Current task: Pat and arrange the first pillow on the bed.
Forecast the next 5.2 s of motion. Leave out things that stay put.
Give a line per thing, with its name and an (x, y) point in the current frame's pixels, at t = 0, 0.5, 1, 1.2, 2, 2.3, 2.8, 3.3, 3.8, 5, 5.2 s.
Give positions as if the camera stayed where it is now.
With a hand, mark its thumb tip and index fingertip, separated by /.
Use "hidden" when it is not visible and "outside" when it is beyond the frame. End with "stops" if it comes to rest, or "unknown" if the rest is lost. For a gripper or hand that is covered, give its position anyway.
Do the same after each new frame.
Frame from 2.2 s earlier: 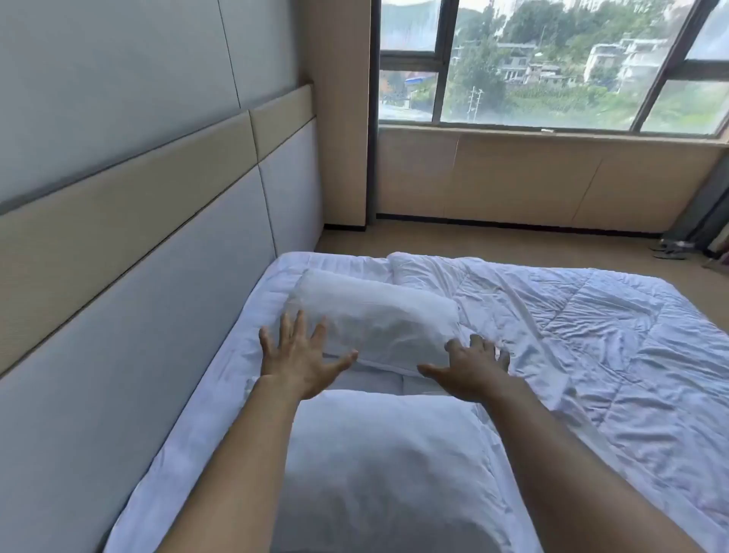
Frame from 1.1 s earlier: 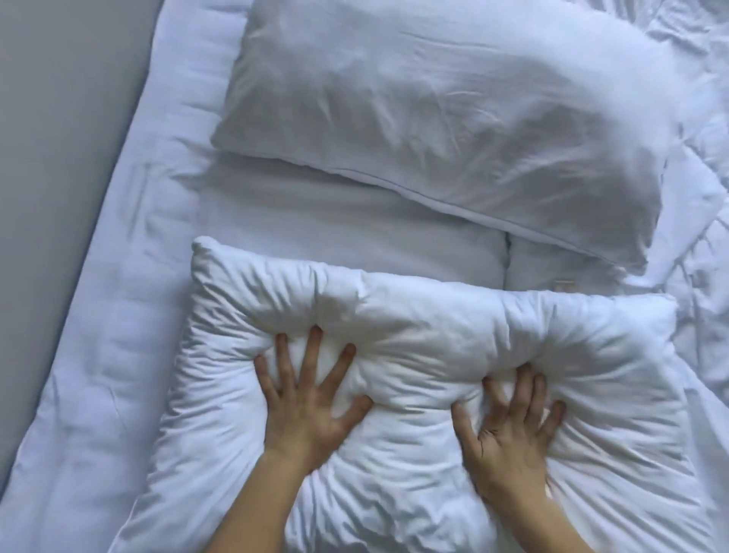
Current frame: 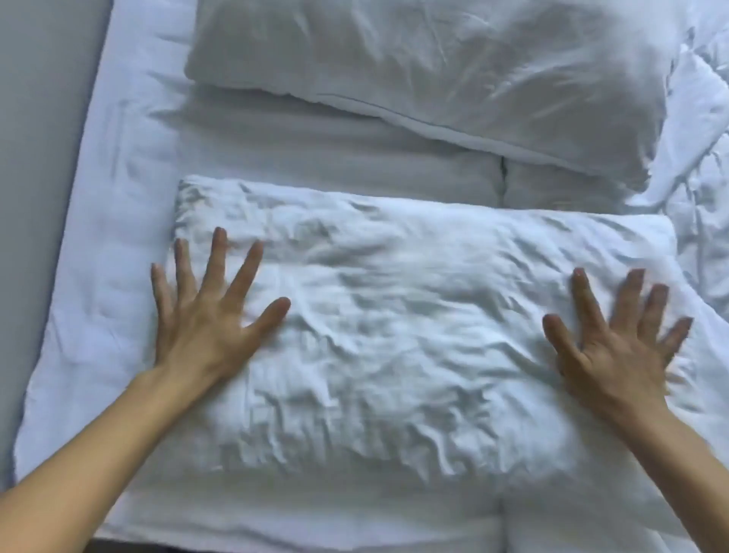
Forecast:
white pillow: (416, 336) (422, 342) (427, 374) (419, 358) (417, 336) (405, 327) (405, 338) outside outside hidden hidden
left hand: (284, 305)/(258, 242) (276, 386)/(257, 337) (307, 415)/(271, 355) (401, 381)/(389, 333) (355, 239)/(337, 195) (292, 218)/(278, 191) (284, 194)/(261, 230) outside outside unknown
right hand: (550, 317)/(580, 270) (535, 407)/(570, 362) (523, 439)/(569, 388) (413, 380)/(436, 335) (452, 244)/(476, 200) (523, 218)/(537, 203) (563, 221)/(584, 240) outside outside outside unknown

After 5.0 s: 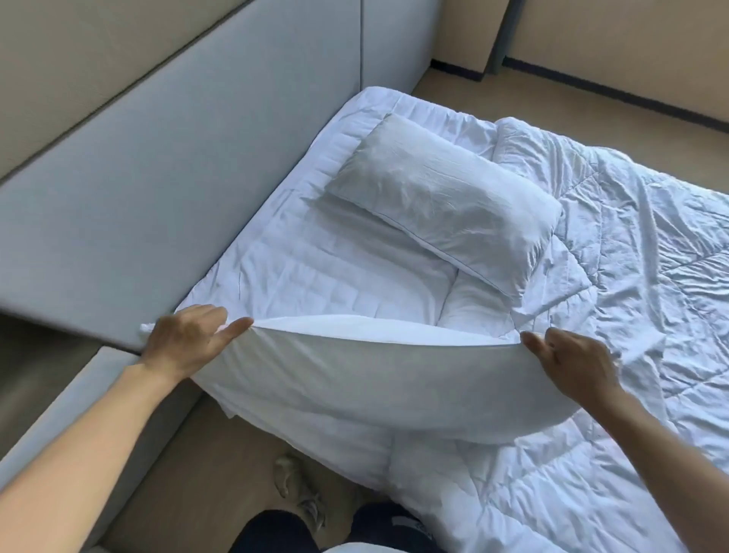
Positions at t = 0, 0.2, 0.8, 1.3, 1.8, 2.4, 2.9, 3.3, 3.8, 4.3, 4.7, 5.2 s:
white pillow: (382, 380) (341, 363) (146, 283) (168, 235) (163, 213) (163, 217) (176, 223) (176, 267) (183, 216) (170, 220) (168, 220) (164, 202)
left hand: (245, 317)/(203, 336) (176, 304)/(124, 333) outside (5, 280)/outside (31, 265)/(30, 315) (60, 290)/(41, 313) (14, 305)/(19, 324) unknown
right hand: (527, 334)/(564, 359) (494, 278)/(536, 299) (290, 129)/(353, 152) (234, 86)/(287, 107) (210, 103)/(239, 105) (169, 138)/(188, 144) (174, 227)/(168, 222) (241, 127)/(231, 131) (272, 108)/(256, 109) (262, 97)/(257, 99) (253, 102)/(244, 99) (91, 264)/(77, 251)

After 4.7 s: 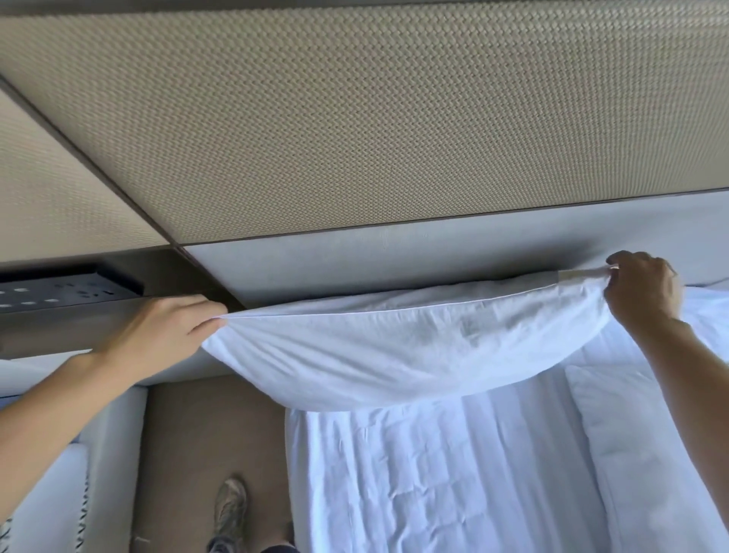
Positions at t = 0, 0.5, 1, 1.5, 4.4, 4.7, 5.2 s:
white pillow: (410, 345) (428, 343) (361, 350) (337, 362) (484, 315) (460, 320) (419, 328)
left hand: (218, 316)/(219, 320) (217, 329)/(204, 325) (216, 399)/(224, 382) (264, 406)/(263, 403) (522, 340)/(540, 328) unknown
right hand: (622, 282)/(613, 265) (312, 336)/(315, 307) (196, 340)/(203, 338) (196, 330)/(190, 330) unknown

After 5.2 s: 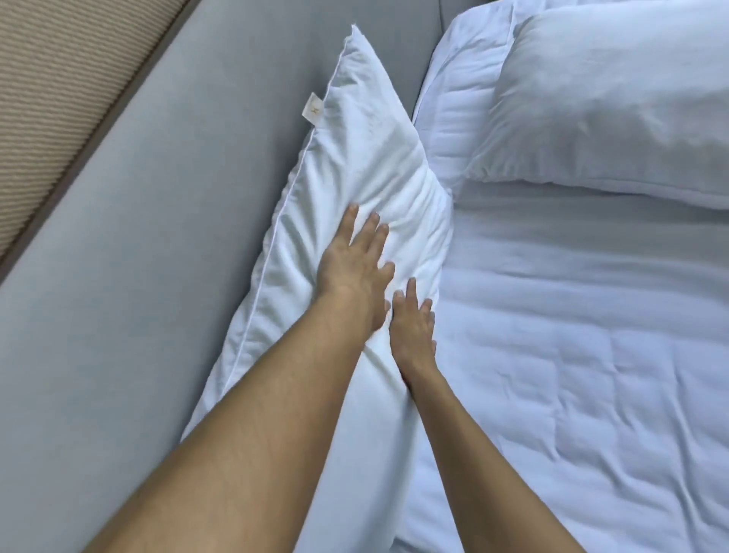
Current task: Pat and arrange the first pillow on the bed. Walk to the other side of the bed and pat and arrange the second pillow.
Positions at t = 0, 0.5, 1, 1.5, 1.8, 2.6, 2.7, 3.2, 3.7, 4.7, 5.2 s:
white pillow: (330, 319) (318, 352) (350, 329) stops
left hand: (390, 299)/(393, 256) outside/(259, 484) outside unknown
right hand: (419, 290)/(408, 274) (287, 550)/(312, 487) outside unknown

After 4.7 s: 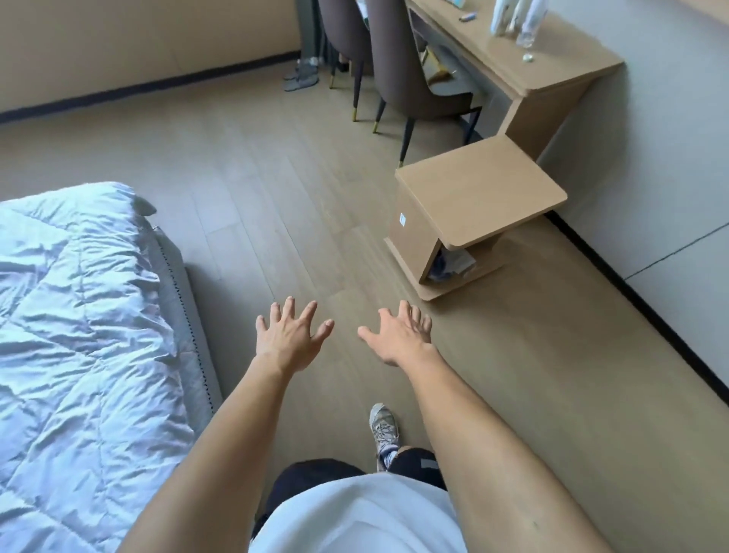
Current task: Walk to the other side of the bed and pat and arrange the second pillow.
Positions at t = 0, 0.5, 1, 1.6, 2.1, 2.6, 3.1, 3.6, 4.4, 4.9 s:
left hand: (330, 320)/(312, 302) (294, 215)/(277, 211) (222, 127)/(210, 131) (156, 54)/(144, 65) (65, 40)/(53, 52) outside outside outside outside outside
right hand: (363, 326)/(384, 318) (323, 223)/(337, 216) (245, 125)/(261, 125) (177, 57)/(189, 59) (82, 41)/(93, 44) outside outside outside outside outside

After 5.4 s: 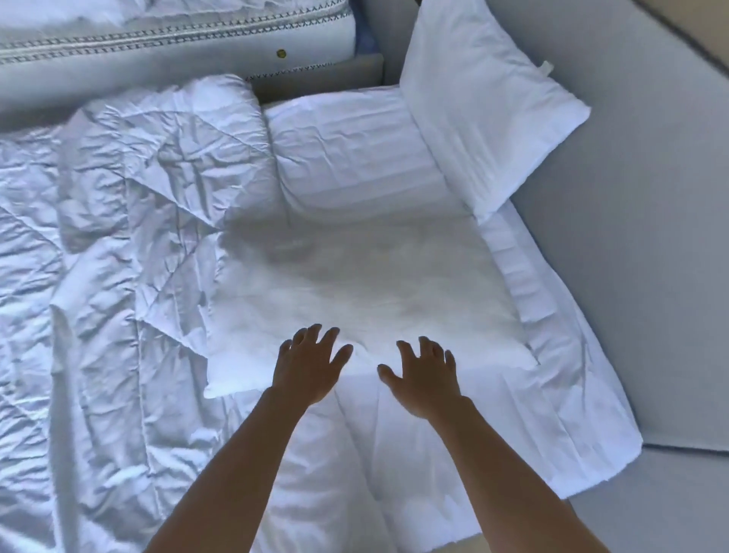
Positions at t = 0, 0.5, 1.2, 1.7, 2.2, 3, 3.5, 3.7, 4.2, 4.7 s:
white pillow: (364, 299) (362, 306) (355, 297) (360, 307) (366, 310) (360, 296) (360, 303) (359, 312) (357, 311) (363, 317)
left hand: (350, 346)/(335, 330) (322, 277)/(315, 262) (300, 248)/(290, 234) (293, 241)/(278, 231) (301, 311)/(286, 289) (321, 307)/(303, 285) (347, 268)/(339, 249) (329, 247)/(319, 236) (291, 223)/(280, 229) (286, 235)/(270, 235)
right hand: (383, 364)/(401, 340) (363, 278)/(373, 262) (372, 243)/(381, 230) (434, 233)/(446, 229) (421, 297)/(434, 279) (413, 295)/(427, 274) (351, 266)/(359, 244) (354, 252)/(361, 239) (432, 228)/(444, 237) (447, 238)/(468, 245)

